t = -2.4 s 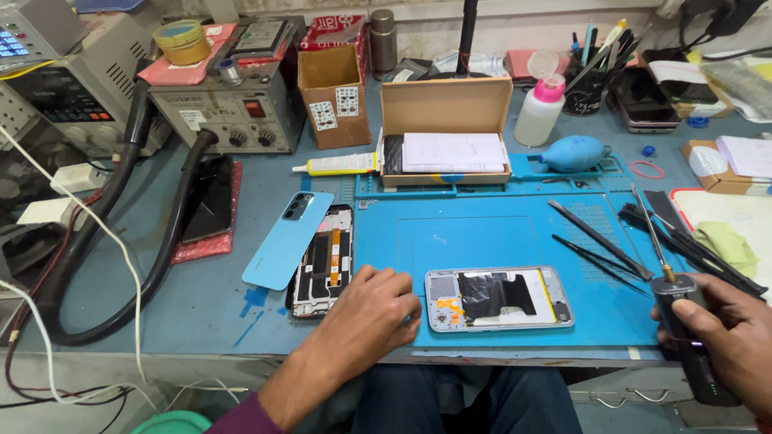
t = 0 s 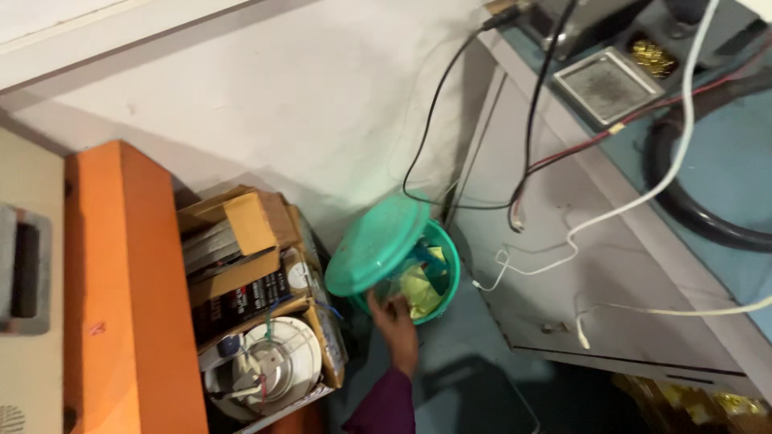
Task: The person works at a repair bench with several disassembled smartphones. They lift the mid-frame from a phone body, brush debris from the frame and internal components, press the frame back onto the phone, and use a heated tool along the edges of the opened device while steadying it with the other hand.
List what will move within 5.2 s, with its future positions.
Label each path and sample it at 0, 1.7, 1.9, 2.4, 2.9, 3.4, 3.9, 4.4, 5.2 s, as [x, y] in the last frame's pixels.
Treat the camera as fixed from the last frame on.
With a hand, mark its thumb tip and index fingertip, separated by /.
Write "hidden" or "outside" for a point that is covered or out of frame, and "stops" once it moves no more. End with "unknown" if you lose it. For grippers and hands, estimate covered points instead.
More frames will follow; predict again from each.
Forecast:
green plastic bin lid: [378, 245] [493, 328] [493, 328] [493, 328] hidden hidden hidden hidden hidden
left hand: [398, 288]/[374, 274] outside outside outside outside outside outside outside outside
right hand: [545, 427]/[553, 402] outside unknown

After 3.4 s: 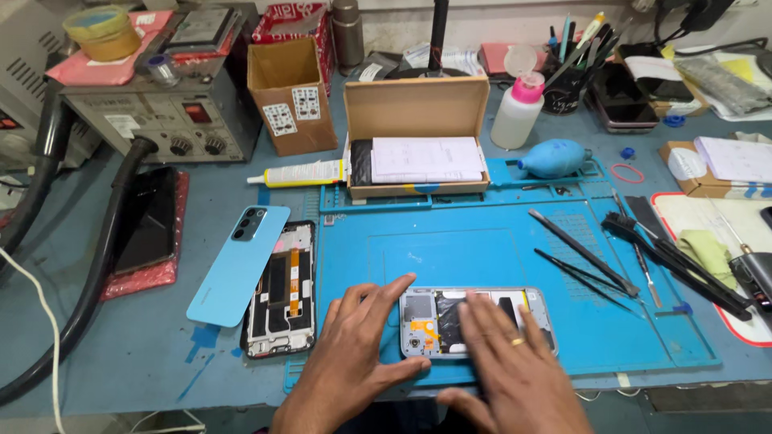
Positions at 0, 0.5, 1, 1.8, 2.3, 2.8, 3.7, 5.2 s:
left hand: [427, 370]/[409, 275] [431, 367]/[434, 299] [430, 367]/[440, 295] [429, 376]/[424, 290] [431, 380]/[425, 291] [435, 384]/[425, 286] [434, 383]/[423, 287] [431, 382]/[411, 273]
right hand: [439, 398]/[467, 307] [490, 388]/[505, 299] [462, 400]/[483, 312] [536, 350]/[537, 302] [539, 344]/[540, 298] [580, 312]/[562, 288] [541, 331]/[540, 292] [548, 377]/[536, 287]

